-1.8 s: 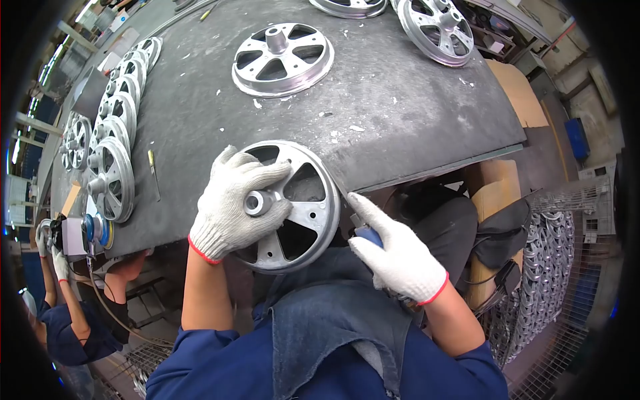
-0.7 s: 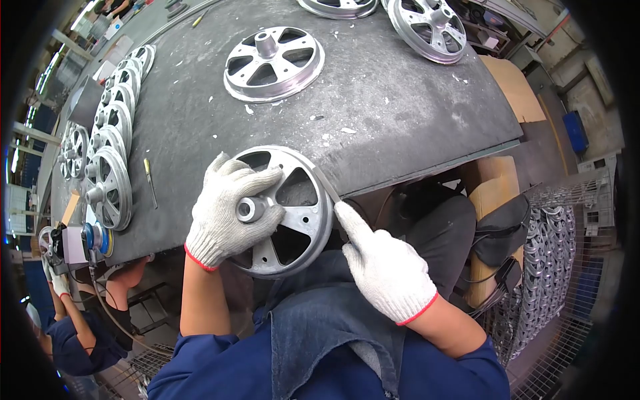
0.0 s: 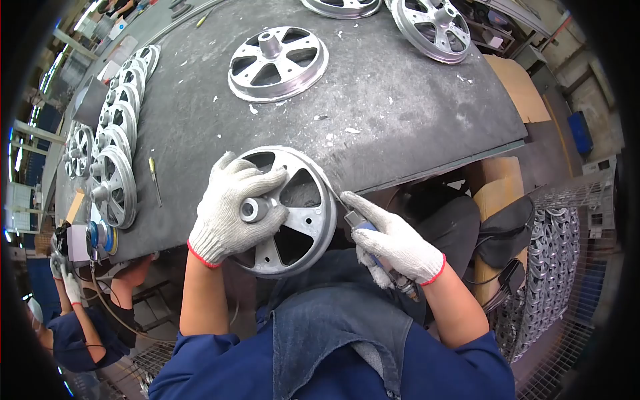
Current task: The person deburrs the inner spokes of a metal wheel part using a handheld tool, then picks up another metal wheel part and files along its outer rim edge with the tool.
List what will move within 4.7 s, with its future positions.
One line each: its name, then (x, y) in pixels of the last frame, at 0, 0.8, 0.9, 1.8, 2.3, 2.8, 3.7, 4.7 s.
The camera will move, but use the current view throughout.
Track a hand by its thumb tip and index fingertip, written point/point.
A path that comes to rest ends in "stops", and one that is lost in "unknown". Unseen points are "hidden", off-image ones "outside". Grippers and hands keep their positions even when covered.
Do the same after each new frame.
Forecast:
blue-handled pneumatic file: (364, 229) (361, 233) (360, 233) (366, 244) (382, 228) (369, 235) (363, 235) (370, 233)
left hand: (276, 217)/(281, 179) (273, 216)/(279, 180) (275, 215)/(280, 180) (288, 224)/(285, 176) (280, 202)/(272, 171) stops
right hand: (358, 238)/(348, 201) (354, 244)/(352, 198) (356, 247)/(355, 204) (359, 260)/(355, 210) (368, 249)/(370, 198) (361, 248)/(358, 201) (359, 251)/(353, 206) (363, 242)/(354, 205)

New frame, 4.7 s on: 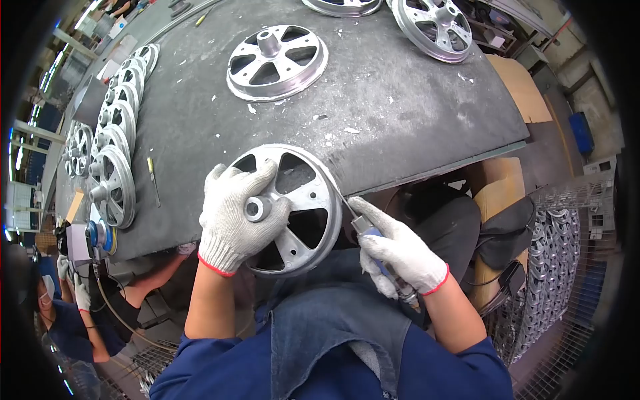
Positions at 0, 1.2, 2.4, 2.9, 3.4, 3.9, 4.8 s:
left hand: (278, 207)/(273, 170) (278, 207)/(273, 169) (281, 206)/(275, 171) (280, 215)/(266, 176) (276, 208)/(266, 185) (275, 210)/(266, 188) (273, 210)/(265, 191)
right hand: (361, 243)/(353, 205) (354, 252)/(354, 206) (382, 221)/(349, 194) (349, 262)/(354, 206) (349, 256)/(364, 193) (355, 247)/(351, 205) (355, 251)/(347, 209)

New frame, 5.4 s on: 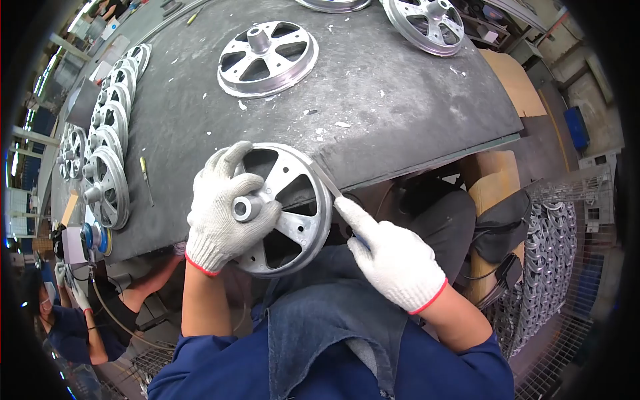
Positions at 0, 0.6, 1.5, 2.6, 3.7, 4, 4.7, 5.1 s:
left hand: (263, 206)/(258, 187) (259, 211)/(257, 190) (259, 210)/(257, 189) (262, 209)/(257, 189) (276, 220)/(275, 172) (267, 202)/(264, 163) (267, 202)/(262, 163) (264, 201)/(258, 163)

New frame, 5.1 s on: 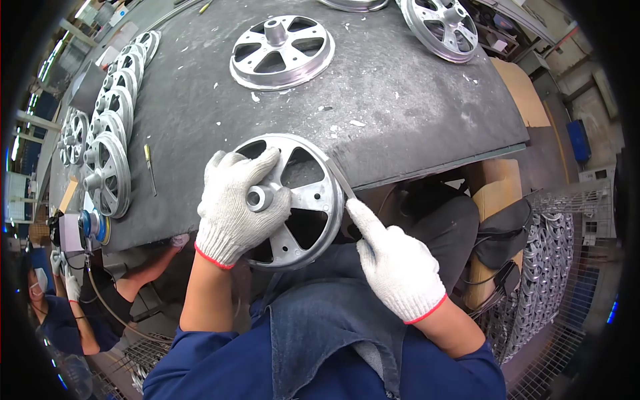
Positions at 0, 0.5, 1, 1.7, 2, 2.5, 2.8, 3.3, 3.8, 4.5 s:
left hand: (275, 196)/(270, 156) (277, 196)/(274, 156) (279, 199)/(274, 157) (275, 199)/(272, 157) (276, 200)/(274, 157) (276, 200)/(273, 157) (274, 198)/(271, 157) (284, 197)/(270, 162) (289, 216)/(280, 165) (284, 200)/(278, 174)
right hand: (362, 247)/(353, 202) (364, 243)/(359, 194) (367, 246)/(357, 201) (366, 233)/(353, 195) (368, 235)/(353, 200) (363, 241)/(351, 205) (361, 246)/(356, 202) (359, 260)/(368, 199) (366, 253)/(360, 207) (368, 249)/(369, 202)

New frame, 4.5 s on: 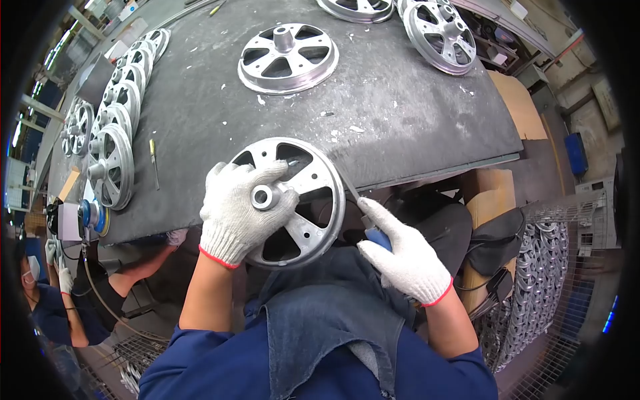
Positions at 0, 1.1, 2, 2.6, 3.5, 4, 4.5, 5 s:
left hand: (285, 198)/(280, 173) (284, 202)/(273, 164) (291, 209)/(281, 173) (292, 209)/(282, 175) (288, 203)/(282, 173) (286, 200)/(282, 173) (289, 201)/(283, 177) (291, 200)/(281, 177)
right hand: (363, 248)/(365, 203) (360, 246)/(359, 200) (358, 248)/(355, 204) (364, 243)/(362, 197) (367, 234)/(356, 199) (366, 238)/(351, 201) (359, 237)/(358, 190) (355, 241)/(366, 191)

